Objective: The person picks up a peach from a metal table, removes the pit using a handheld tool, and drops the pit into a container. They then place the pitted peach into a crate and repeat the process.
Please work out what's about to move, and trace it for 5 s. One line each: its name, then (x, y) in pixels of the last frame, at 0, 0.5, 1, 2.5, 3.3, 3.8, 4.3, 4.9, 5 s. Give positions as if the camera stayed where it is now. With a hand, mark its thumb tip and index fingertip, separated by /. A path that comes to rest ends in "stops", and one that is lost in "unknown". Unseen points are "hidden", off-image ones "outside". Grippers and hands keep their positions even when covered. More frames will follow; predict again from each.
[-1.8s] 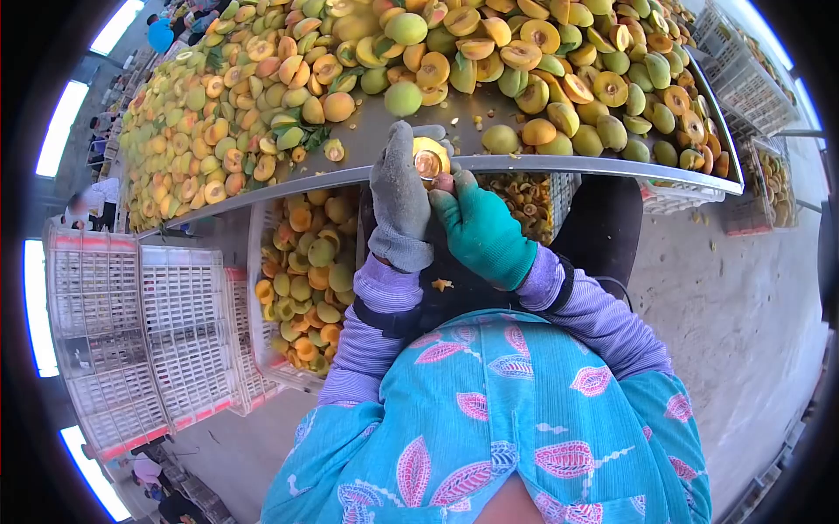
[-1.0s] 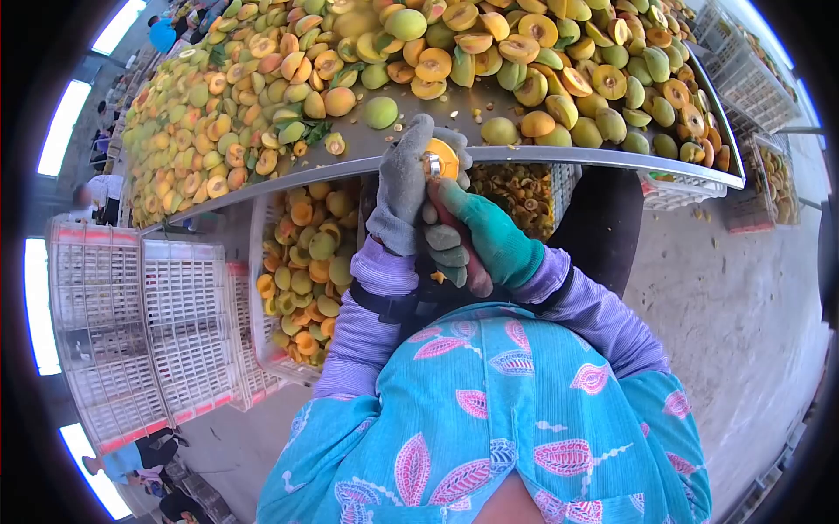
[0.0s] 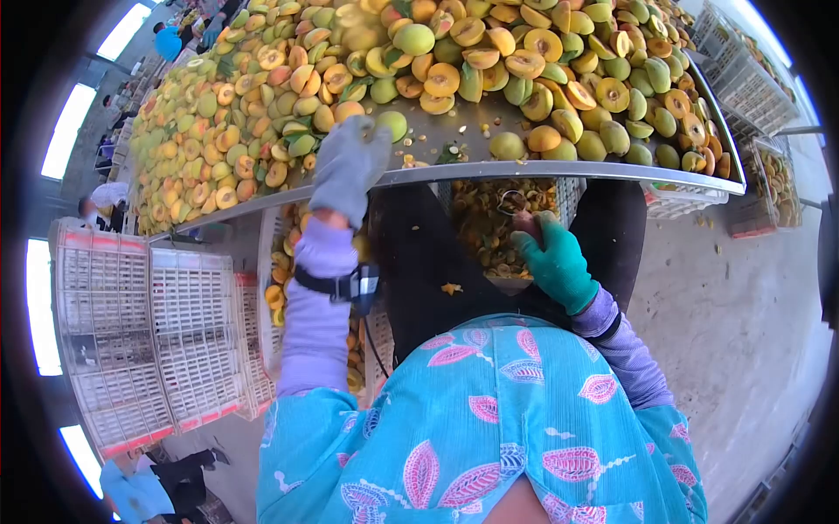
pitting tool with red handle and metal loop: (522, 220) (464, 167) (464, 200) (526, 236) (510, 235) (506, 250) (527, 210) (451, 154) (455, 162)
green peach half: (391, 126) (439, 156) (449, 178) (461, 187) (330, 248) (328, 308) hidden hidden hidden
yellow-orange peach half: (442, 80) (442, 80) (442, 80) (442, 80) (442, 80) (442, 80) (442, 80) (427, 138) (428, 148)
left hand: (387, 131)/(364, 124) (452, 158)/(452, 138) (446, 150)/(457, 146) (440, 152)/(478, 163) (330, 236)/(323, 219) (331, 306)/(315, 297) (327, 170)/(322, 166) (423, 114)/(434, 108) (432, 130)/(438, 127)
right hand: (516, 235)/(530, 225) (461, 184)/(478, 176) (459, 209)/(468, 208) (539, 208)/(511, 235) (502, 243)/(501, 241) (497, 245)/(496, 245) (521, 228)/(531, 223) (447, 172)/(461, 164) (454, 175)/(467, 173)

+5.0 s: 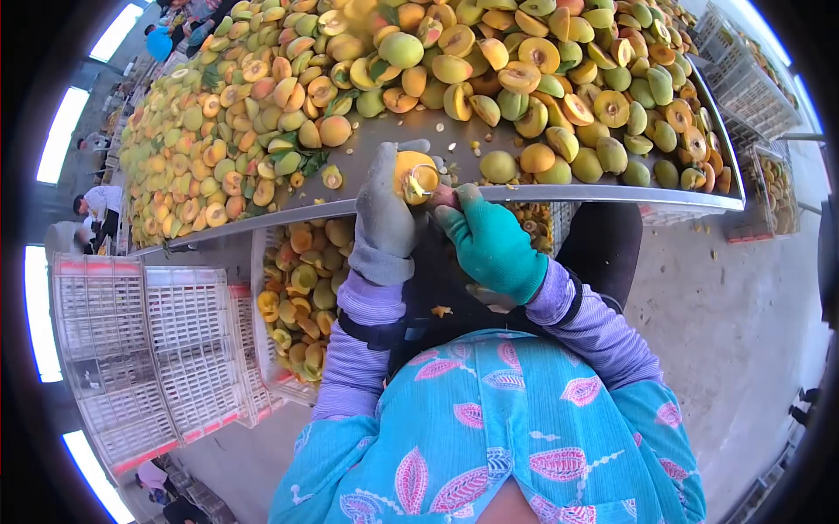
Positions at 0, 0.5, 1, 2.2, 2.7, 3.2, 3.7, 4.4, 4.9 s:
pitting tool with red handle and metal loop: (442, 195) (432, 216) (497, 239) (453, 209) (439, 222) (502, 240) (491, 263) (445, 199) (438, 217)
yellow-orange peach half: (414, 177) (422, 188) (437, 219) hidden hidden hidden hidden hidden hidden
yellow peach half: (424, 117) (424, 117) (424, 117) (427, 183) (432, 191) (433, 209) hidden hidden hidden
orange peach half: (334, 130) (334, 130) (334, 130) (334, 130) (334, 130) (334, 130) (334, 130) (412, 174) (430, 181)
left hand: (417, 162)/(423, 156) (403, 165)/(420, 168) (433, 212)/(446, 201) (434, 178)/(438, 161) (410, 179)/(437, 177) (414, 200)/(438, 195) (309, 214)/(294, 211) (414, 167)/(425, 147) (415, 178)/(424, 166)
right hand: (440, 211)/(455, 205) (426, 223)/(429, 235) (491, 258)/(505, 249) (452, 225)/(467, 217) (436, 229)/(431, 243) (492, 255)/(510, 251) (489, 273)/(501, 268) (441, 218)/(464, 208) (431, 226)/(434, 238)

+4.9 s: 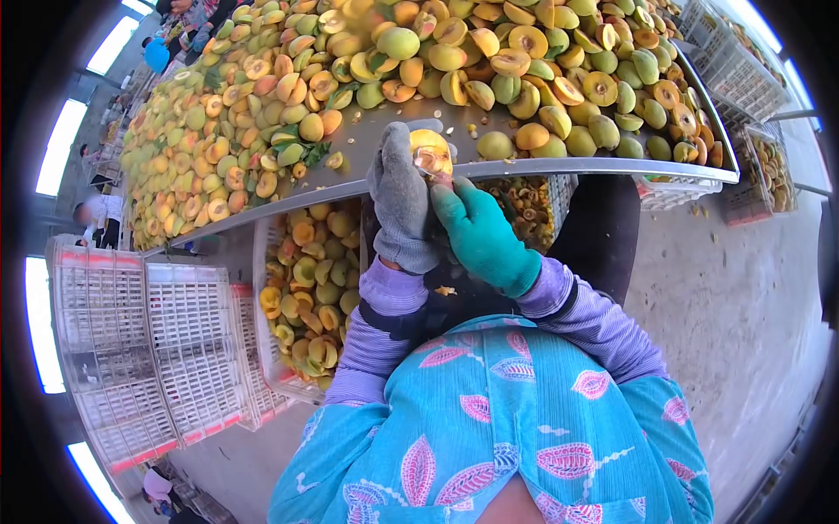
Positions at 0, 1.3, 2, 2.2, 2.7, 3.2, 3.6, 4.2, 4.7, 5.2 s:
pitting tool with red handle and metal loop: (439, 181) (441, 217) (503, 182) (436, 154) (423, 178) (422, 218) (507, 258) (405, 265) (503, 201) (533, 137)
orange peach half: (430, 153) (434, 188) hidden hidden hidden hidden hidden hidden hidden hidden
yellow-orange peach half: (311, 127) (311, 127) (314, 123) (330, 137) (398, 167) (407, 163) (397, 163) (357, 230) hidden hidden
red-orange peach half: (330, 122) (330, 122) (330, 122) (330, 122) (330, 122) (330, 122) (330, 122) (330, 122) (352, 122) (469, 136)
left hand: (417, 143)/(425, 136) (433, 176)/(435, 159) (323, 126)/(307, 116) (333, 141)/(331, 124) (421, 167)/(396, 146) (381, 143)/(406, 142) (363, 138)/(403, 124) (347, 214)/(363, 194) (353, 126)/(353, 111) (473, 144)/(462, 125)
right hand: (433, 188)/(436, 204) (447, 246)/(453, 227) (493, 200)/(510, 185) (429, 173)/(442, 155) (420, 195)/(441, 185) (420, 188)/(403, 227) (495, 235)/(489, 256) (414, 295)/(419, 270) (501, 215)/(508, 194) (530, 138)/(526, 153)

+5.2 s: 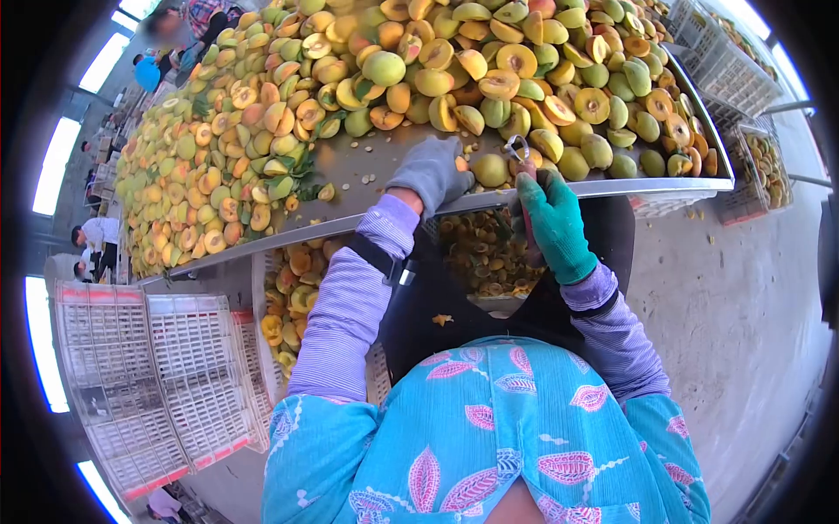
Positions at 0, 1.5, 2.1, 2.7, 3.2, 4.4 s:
pitting tool with red handle and metal loop: (524, 170) (482, 239) (467, 208) (484, 167) outside (415, 15)
red-orange peach half: (460, 164) (432, 238) (340, 319) (315, 326) hidden hidden
left hand: (464, 173)/(453, 153) (430, 226)/(445, 216) (338, 315)/(354, 297) (312, 321)/(300, 305) (342, 35)/(324, 21) (377, 70)/(368, 57)
right hand: (521, 172)/(517, 186) (479, 259)/(493, 242) (462, 231)/(471, 212) (471, 184)/(483, 171) outside (414, 25)/(421, 15)

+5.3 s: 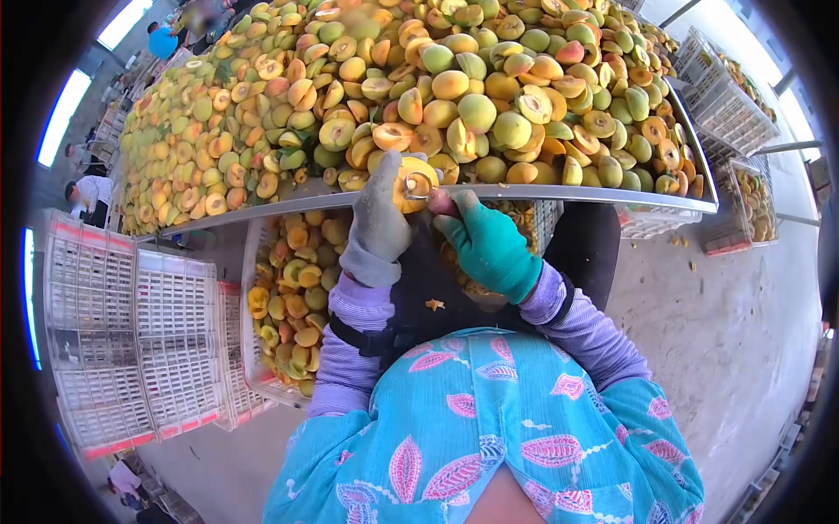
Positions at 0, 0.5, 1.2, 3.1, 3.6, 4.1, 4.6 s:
pitting tool with red handle and metal loop: (439, 200) (442, 200) (443, 210) (435, 219) (452, 230) (450, 235) (457, 260)
yellow peach half: (414, 185) (428, 174) (444, 186) hidden hidden hidden hidden
yellow peach half: hidden hidden hidden (398, 203) (433, 216) (444, 216) (448, 212)
left hand: (423, 184)/(415, 163) (395, 146)/(421, 146) (425, 152)/(448, 164) (381, 181)/(409, 167) (415, 179)/(441, 176) (425, 176)/(451, 192) (449, 169)/(466, 200)
right hand: (440, 221)/(454, 207) (435, 218)/(453, 216) (444, 210)/(431, 241) (435, 231)/(445, 213) (448, 246)/(462, 237) (447, 246)/(443, 249) (456, 231)/(445, 265)

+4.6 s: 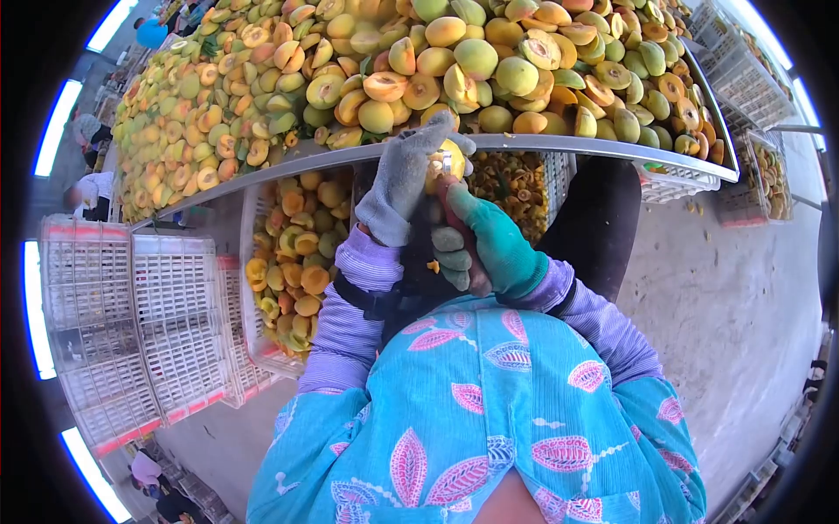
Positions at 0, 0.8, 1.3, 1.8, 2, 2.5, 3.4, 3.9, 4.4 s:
pitting tool with red handle and metal loop: (456, 216) (511, 190) (509, 205) (489, 202) (461, 198) (389, 126) (388, 157) (389, 162) (411, 186)
yellow peach half: (446, 164) (430, 171) (314, 230) hidden hidden hidden hidden hidden hidden
yellow-green peach half: (324, 90) (324, 90) (324, 90) (324, 90) (324, 90) (352, 116) (381, 120) (376, 116) (409, 129)
left hand: (444, 115)/(465, 150) (435, 158)/(447, 152) (314, 219)/(312, 209) (252, 185)/(247, 188) (286, 110)/(274, 121) (363, 107)/(355, 87) (337, 90)/(374, 94) (338, 89)/(371, 92) (385, 88)/(421, 110)
right hand: (453, 184)/(442, 222) (499, 202)/(511, 199) (497, 208)/(508, 204) (479, 219)/(492, 219) (453, 211)/(469, 204) (386, 148)/(405, 133) (381, 157)/(385, 178) (385, 155)/(378, 191) (409, 152)/(394, 190)

